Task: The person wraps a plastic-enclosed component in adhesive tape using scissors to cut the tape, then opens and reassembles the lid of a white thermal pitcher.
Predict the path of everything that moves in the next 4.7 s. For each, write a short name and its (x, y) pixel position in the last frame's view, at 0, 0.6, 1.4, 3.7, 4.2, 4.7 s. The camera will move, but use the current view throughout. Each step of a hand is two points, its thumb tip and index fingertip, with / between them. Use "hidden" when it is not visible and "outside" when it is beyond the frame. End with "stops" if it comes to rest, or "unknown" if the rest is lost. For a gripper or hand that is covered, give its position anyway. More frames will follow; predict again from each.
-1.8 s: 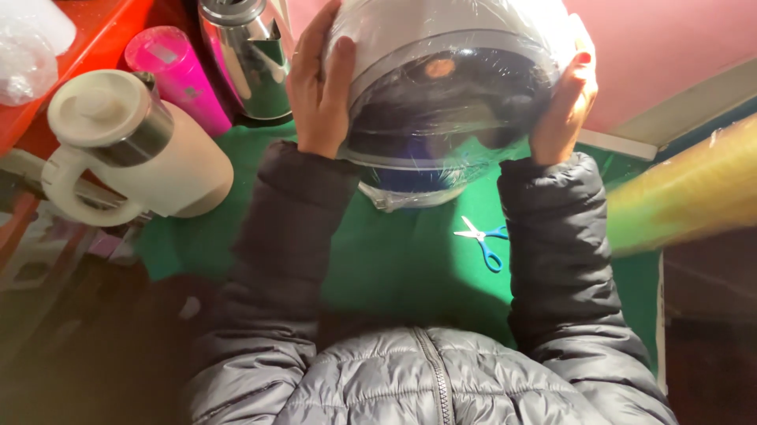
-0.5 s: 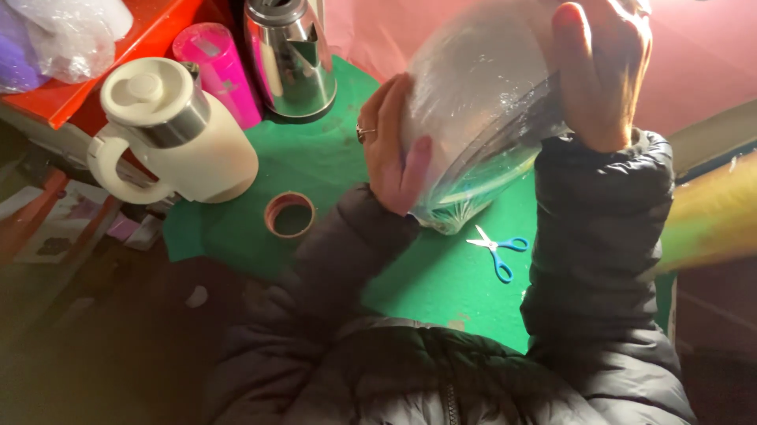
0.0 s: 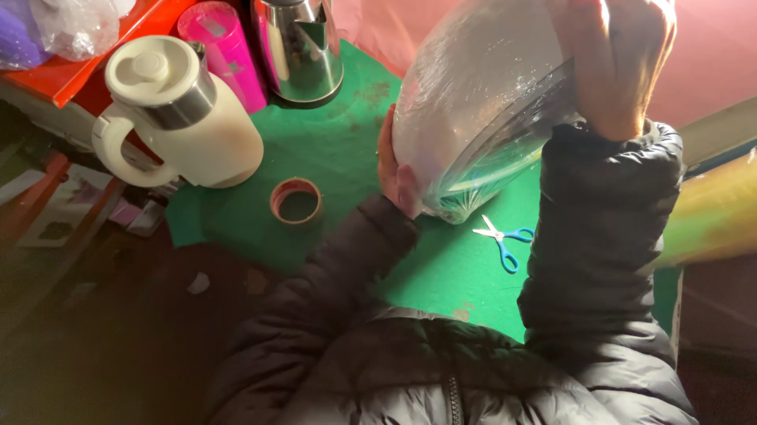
plastic-wrapped white dome appliance with dark visor: (485, 100) (493, 94) (518, 42) (527, 77) hidden hidden
large yellow cling film roll: (716, 213) (716, 213) (716, 213) (716, 213) (716, 213) (741, 185)
left hand: (404, 172)/(392, 108) (400, 67)/(403, 15) (426, 63)/(433, 19) (569, 82)/(543, 11) unknown
right hand: outside/(585, 33) outside/(563, 29) (425, 117)/(456, 45) (635, 100)/(618, 61) (595, 180)/(618, 153) (712, 198)/outside

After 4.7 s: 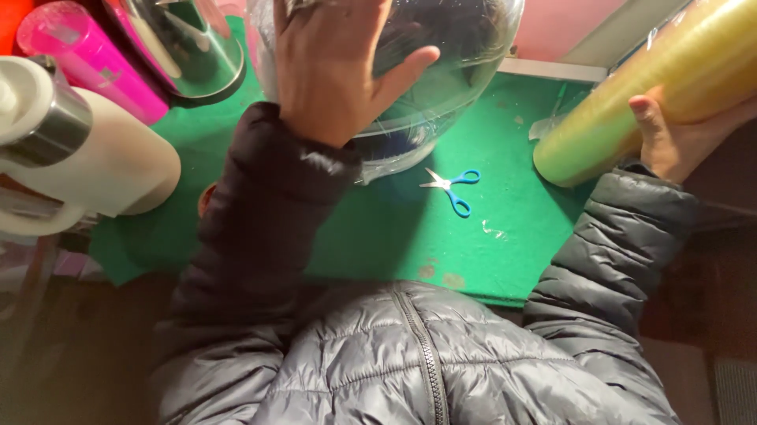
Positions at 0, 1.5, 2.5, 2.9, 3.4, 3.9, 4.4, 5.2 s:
plastic-wrapped white dome appliance with dark visor: hidden (381, 136) (381, 136) (381, 136) (381, 136) (381, 136) (404, 101) (398, 94)
large yellow cling film roll: (662, 89) (139, 152) (95, 192) (142, 116) (158, 125) (162, 116) stops
adhesive tape roll with red core: (207, 201) (162, 247) (181, 256) (226, 233) (197, 242) (198, 241) (201, 250) (201, 250)
right hand: (639, 106)/outside (211, 266)/(165, 183) (204, 269)/(197, 130) (201, 218)/(229, 91) (235, 249)/(252, 147) (441, 210)/(440, 159) (549, 126)/(531, 78) (522, 119)/(490, 77)

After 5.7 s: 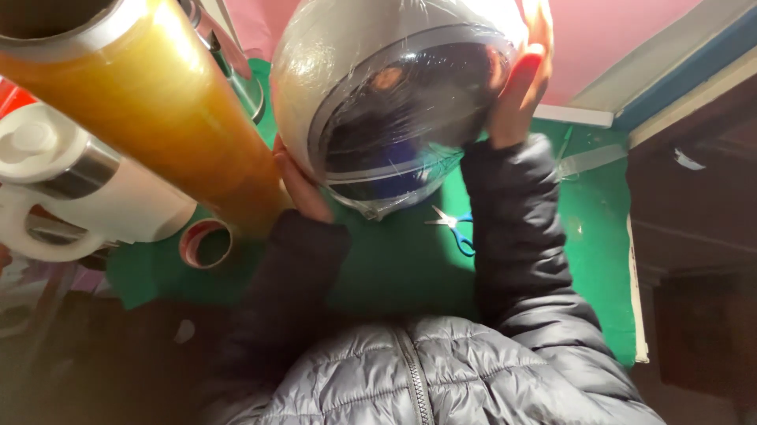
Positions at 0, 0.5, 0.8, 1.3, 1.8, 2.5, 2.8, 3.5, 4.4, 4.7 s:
plastic-wrapped white dome appliance with dark visor: (396, 100) (384, 87) (401, 92) (400, 98) (420, 110) (420, 110) (407, 108) (692, 99) (714, 98) (706, 104)
green pen with clear tape strip: (568, 153) (568, 153) (568, 153) (569, 157) (489, 245) (353, 293) stops
left hand: (277, 155)/(288, 118) (284, 165)/(288, 141) (296, 163)/(301, 126) (300, 187)/(300, 158) (342, 272)/(331, 239) (331, 250)/(296, 203) (352, 191)/(296, 154) (552, 175)/(499, 72) (581, 147)/(533, 72) (573, 150)/(527, 79)
right hand: (539, 53)/outside (446, 123)/(516, 45) (516, 119)/(532, 79) (548, 174)/(568, 158) (521, 259)/(511, 249) (480, 194)/(524, 154) (478, 162)/(526, 102) (684, 203)/(753, 143) (746, 187)/outside (732, 193)/(755, 130)

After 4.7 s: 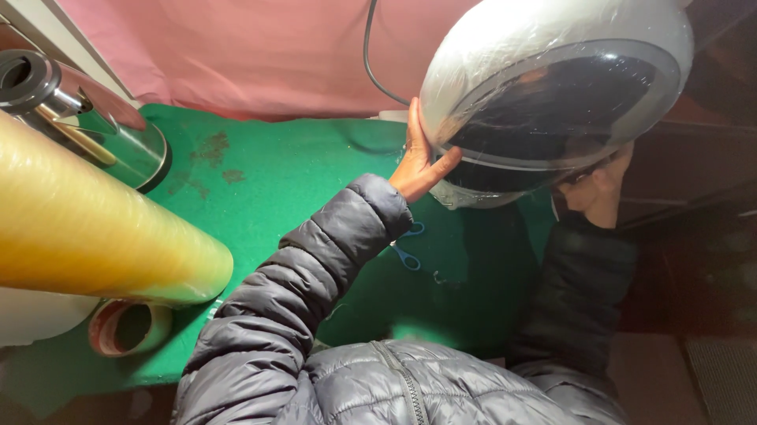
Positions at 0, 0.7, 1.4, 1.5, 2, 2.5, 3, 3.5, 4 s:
plastic-wrapped white dome appliance with dark visor: (554, 97) (538, 71) (528, 61) (530, 49) (409, 168) stops
blue-handled scissors: (402, 246) (402, 246) (402, 246) (402, 246) (402, 246) (402, 246) (372, 248) (407, 240) (450, 260)
green pen with clear tape strip: (288, 321) (288, 321) (288, 321) (288, 321) (288, 321) (266, 318) (321, 295) (311, 283) (296, 277)
left hand: (459, 153)/(411, 98) (513, 73)/outside (513, 40)/outside (505, 44)/outside (206, 271)/(155, 256) (283, 327)/(264, 293) (301, 308)/(292, 308) (295, 301)/(292, 285) (282, 298)/(277, 282)
right hand: (594, 168)/(603, 110) (543, 91)/outside (616, 63)/(653, 17) (618, 66)/(640, 42) (368, 270)/(345, 254) (303, 322)/(278, 290) (390, 264)/(381, 233) (440, 245)/(435, 235) (443, 278)/(438, 266)

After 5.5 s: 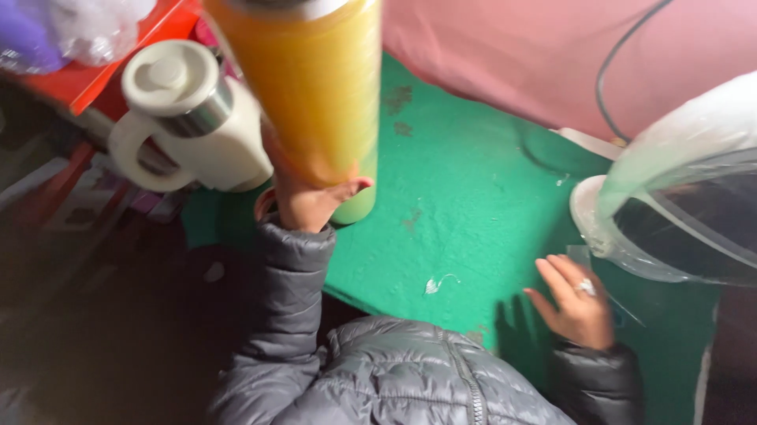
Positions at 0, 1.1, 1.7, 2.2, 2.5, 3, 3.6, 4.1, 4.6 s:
large yellow cling film roll: (313, 94) (726, 24) (617, 75) (551, 116) stops
adhesive tape roll with red core: (267, 207) (267, 207) (267, 207) (267, 207) (267, 207) (267, 207) (307, 217) (401, 199) (402, 199)
white thermal pitcher with steel collar: (199, 128) (199, 128) (199, 128) (199, 128) (199, 128) (215, 138) (242, 144) (305, 174) (320, 180)
round white pitcher lid: (168, 77) (168, 77) (168, 77) (168, 77) (168, 77) (168, 77) (224, 101) (323, 152) (368, 190)
left hand: (364, 181)/(278, 112) (613, 166)/(579, 57) (551, 179)/(520, 92) (229, 202)/(209, 194) (117, 205)/(60, 197) (156, 178)/(120, 161) (195, 175)/(177, 170) (261, 199)/(238, 185) (305, 235)/(287, 212)
right hand: (531, 288)/(546, 260) (510, 284)/(523, 255) (506, 267)/(517, 239) (494, 257)/(495, 247) (427, 249)/(426, 233) (347, 267)/(342, 247) (330, 238)/(323, 225) (409, 224)/(421, 182) (345, 238)/(380, 161)

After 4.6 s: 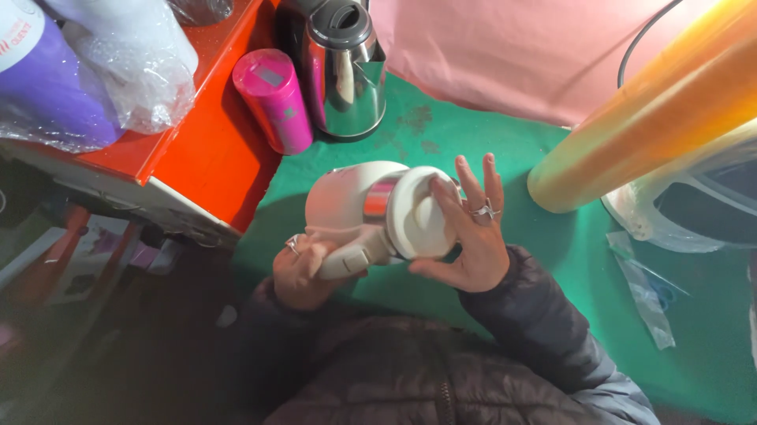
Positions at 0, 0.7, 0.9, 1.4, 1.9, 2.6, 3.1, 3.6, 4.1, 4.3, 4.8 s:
white thermal pitcher with steel collar: (361, 213) (364, 208) (360, 208) (374, 204) (359, 240) (348, 239) (344, 245) (344, 252) (365, 269) (365, 272) (372, 268)
round white pitcher lid: (426, 214) (433, 217) (426, 211) (366, 140) (319, 205) (342, 207) (321, 202) (363, 237) (390, 266) (396, 267) (404, 246)
left hand: (365, 269)/(345, 250) (369, 268)/(340, 248) (363, 263)/(337, 242) (309, 206)/(305, 197) (240, 174)/(292, 184) (283, 127)/(311, 146) (324, 265)/(298, 147) (344, 292)/(336, 186) (354, 313)/(339, 238) (361, 314)/(343, 241) (378, 303)/(347, 233)
right hand: (408, 265)/(434, 184) (432, 240)/(438, 207) (463, 229)/(470, 220) (450, 226)/(461, 196) (425, 284)/(419, 216) (419, 266)/(411, 230) (314, 222)/(320, 179) (357, 247)/(358, 223) (393, 283)/(385, 254) (405, 290)/(392, 257) (406, 268)/(410, 229)

